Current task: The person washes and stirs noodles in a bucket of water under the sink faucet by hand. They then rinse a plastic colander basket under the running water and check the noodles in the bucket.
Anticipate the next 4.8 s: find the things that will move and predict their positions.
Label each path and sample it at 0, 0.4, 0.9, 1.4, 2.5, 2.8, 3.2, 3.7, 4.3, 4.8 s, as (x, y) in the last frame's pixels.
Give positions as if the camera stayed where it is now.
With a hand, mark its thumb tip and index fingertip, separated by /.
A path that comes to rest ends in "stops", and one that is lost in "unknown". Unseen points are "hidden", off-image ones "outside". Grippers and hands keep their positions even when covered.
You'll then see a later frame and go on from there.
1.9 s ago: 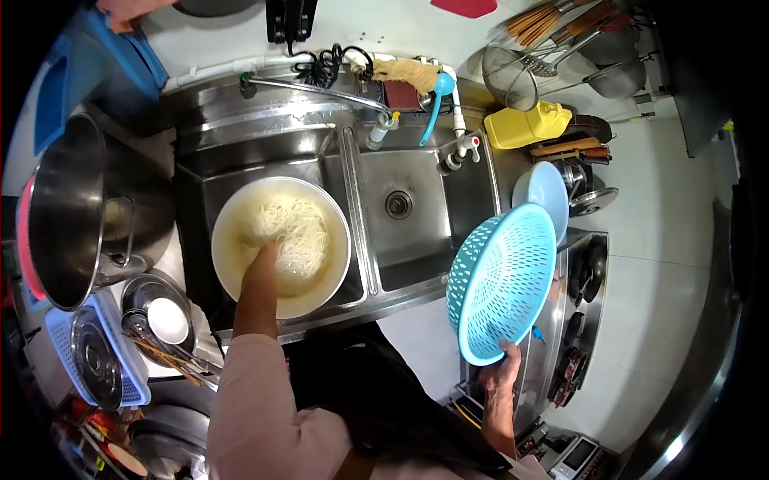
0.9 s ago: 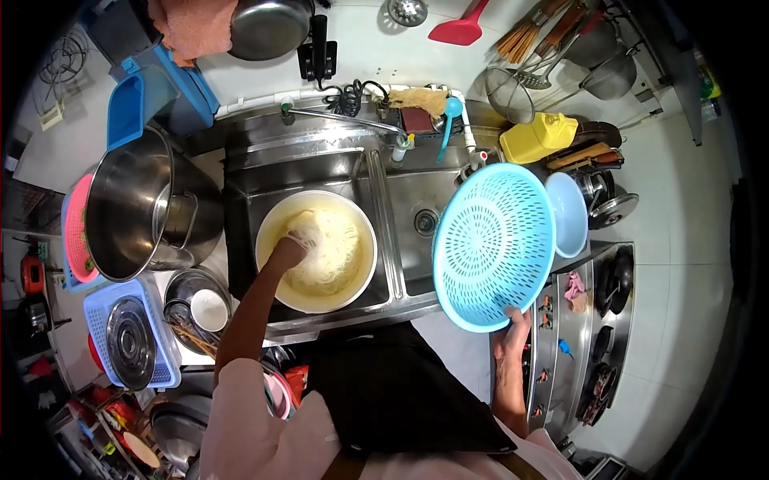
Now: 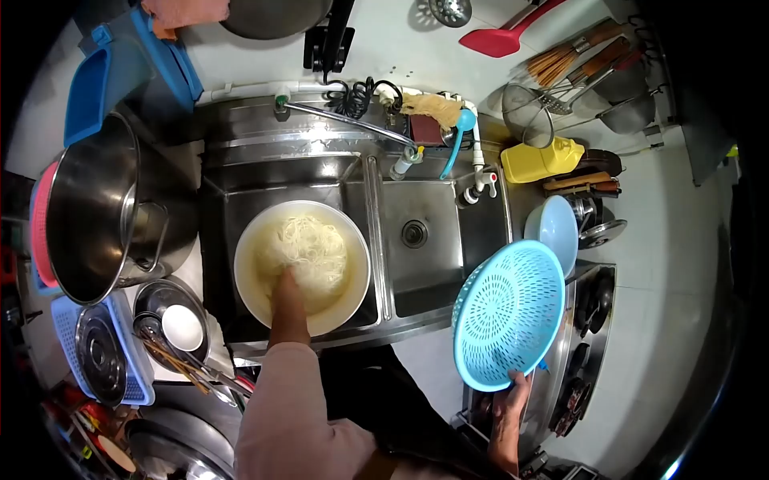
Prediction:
light blue plastic colander: (508, 316) (493, 278) (500, 288) (517, 334) (504, 282) (511, 294) (513, 322) (511, 314) (491, 282) (422, 265)
bunch of pale noodles: (306, 256) (308, 263) (300, 253) (301, 259) (308, 267) (298, 256) (303, 259) (312, 274) (305, 269) (305, 277)
left hand: (311, 292)/(303, 274) (312, 250)/(315, 251) (334, 274)/(331, 276) (309, 282)/(302, 279) (305, 260)/(301, 256) (329, 275)/(327, 277) (306, 270)/(302, 271) (296, 269)/(296, 267) (298, 261)/(300, 256) (283, 257)/(285, 255)
right hand: (510, 375)/(518, 353) (501, 345)/(505, 319) (505, 353)/(509, 329) (513, 387)/(517, 369) (509, 346)/(511, 321) (514, 354)/(514, 332) (515, 373)/(518, 354) (510, 370)/(512, 346) (501, 351)/(505, 323) (466, 324)/(469, 303)

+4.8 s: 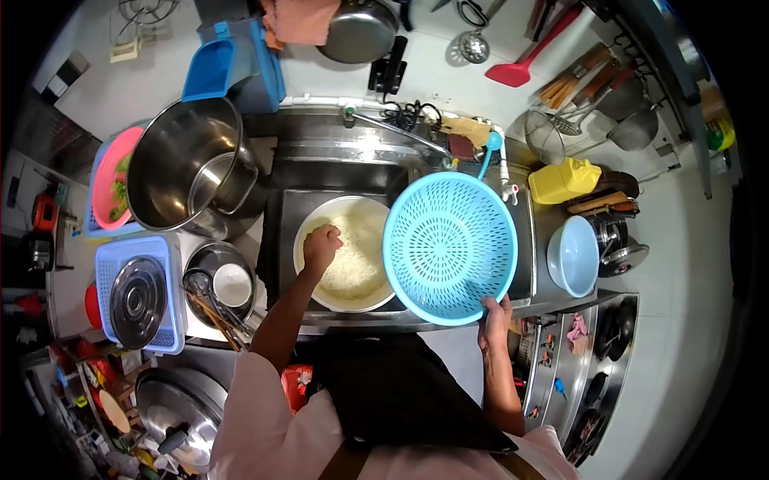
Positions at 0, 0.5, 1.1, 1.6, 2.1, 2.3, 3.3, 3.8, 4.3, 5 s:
light blue plastic colander: (451, 248) (358, 247) (353, 252) (397, 246) (457, 244) (463, 245) (473, 242) (482, 242) stops
white plastic bucket: (345, 253) (345, 253) (349, 278) (355, 307) (404, 286) (413, 279) (433, 266) (446, 265) (448, 263) (451, 259)
left hand: (337, 235)/(338, 236) (306, 229)/(298, 227) (308, 244)/(304, 242) (356, 218)/(337, 227) (454, 219)/(431, 219) (480, 224)/(455, 218) (519, 227)/(499, 216) (521, 227)/(502, 204) (526, 230)/(508, 202) (526, 231)/(510, 202)
right hand: (484, 301)/(488, 285) (407, 261)/(410, 253) (397, 259)/(408, 255) (461, 247)/(437, 258) (487, 245)/(461, 248) (481, 248)/(454, 249) (469, 245)/(445, 245) stops

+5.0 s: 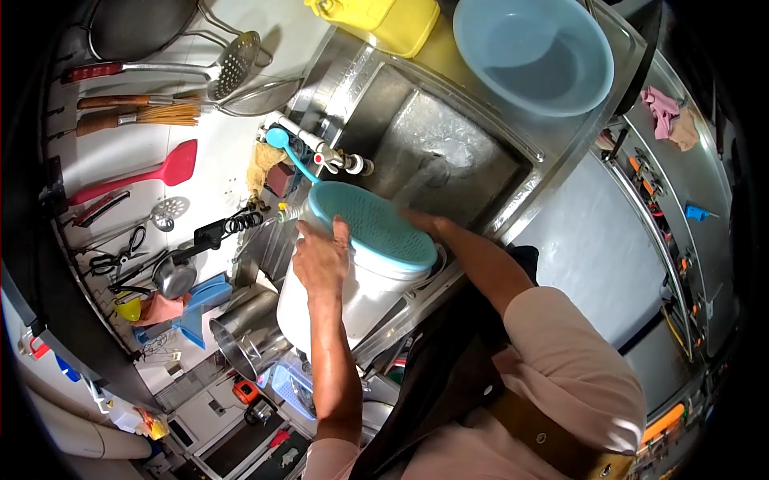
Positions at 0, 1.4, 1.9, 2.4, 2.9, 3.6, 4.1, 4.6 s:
left hand: (341, 220)/(296, 225) (351, 222)/(302, 225) (354, 222)/(303, 223) (356, 220)/(303, 222) (357, 220)/(305, 221) (360, 220)/(305, 221) (360, 221)/(307, 221) (363, 218)/(319, 226)

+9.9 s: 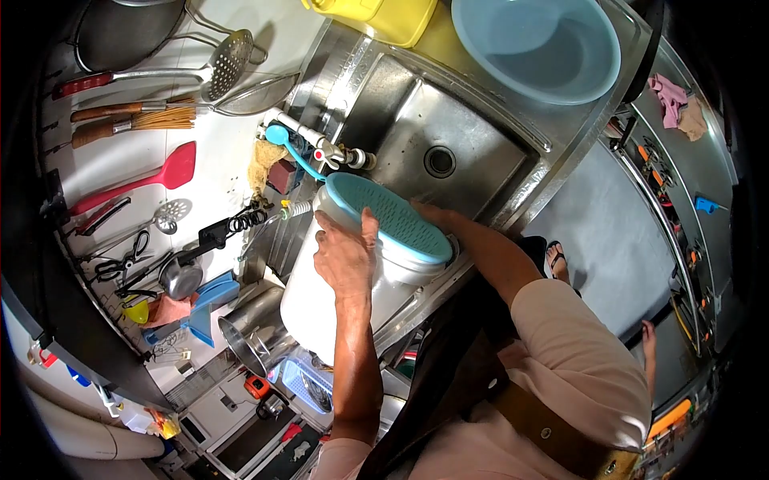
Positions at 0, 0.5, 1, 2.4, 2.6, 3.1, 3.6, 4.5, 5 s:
light blue plastic colander: (389, 218) (390, 219) (368, 245) (339, 293) (344, 287) (335, 298) (324, 312) (310, 338) (326, 346)
white plastic bucket: (368, 278) (368, 279) (353, 301) (346, 282) stops
long metal swivel faucet: (260, 229) (260, 229) (260, 229) (260, 229) (260, 229) (262, 228) (261, 252) (266, 289) (274, 289)
left hand: (370, 212)/(316, 215) (370, 214)/(317, 216) (330, 267)/(288, 261) (329, 312)/(329, 310) (329, 314)/(327, 311) (324, 322)/(322, 319) (312, 330)/(302, 323) (319, 367)/(308, 358) (335, 375)/(322, 367)
right hand: (409, 198)/(397, 214) (409, 198)/(398, 214) (403, 204)/(404, 209) (341, 280)/(351, 262) (321, 262)/(331, 251) (283, 226)/(276, 212) (283, 263)/(286, 252) (295, 318)/(297, 316) (315, 306)/(316, 302)

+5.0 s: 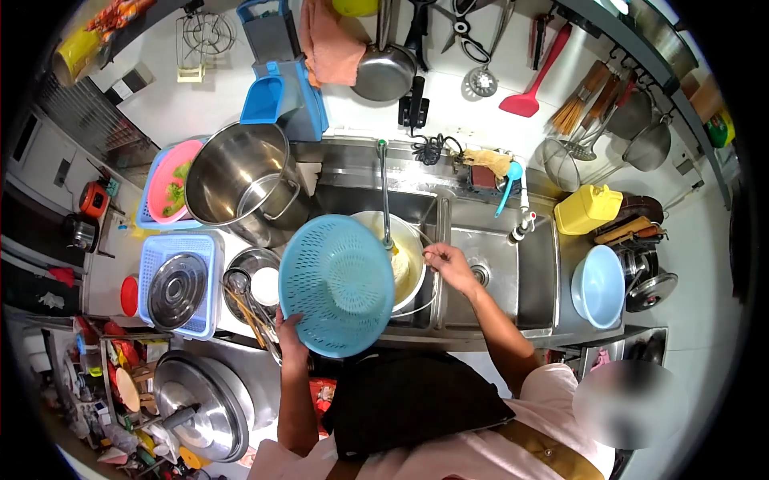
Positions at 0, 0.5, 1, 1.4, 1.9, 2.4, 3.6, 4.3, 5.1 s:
light blue plastic colander: (336, 286) (339, 307) (358, 400) (328, 397) (321, 396) (338, 390) (317, 394) (297, 401) (297, 396)
green plastic basin: hidden hidden hidden hidden hidden hidden (303, 427) (285, 412) (291, 399)
left hand: (301, 317)/(291, 295) (321, 351)/(305, 331) (353, 434)/(356, 427) (337, 431)/(334, 425) (319, 424)/(315, 422) (280, 395)/(279, 403) (318, 446)/(321, 438) (287, 424)/(292, 420) (298, 396)/(305, 393)
right hand: (428, 256)/(425, 255) (467, 281)/(464, 281) (457, 293)/(454, 296) (389, 363)/(389, 364) (346, 383)/(353, 382) (360, 387)/(368, 382) (334, 386)/(342, 384) (297, 393)/(303, 392) (355, 386)/(356, 380)

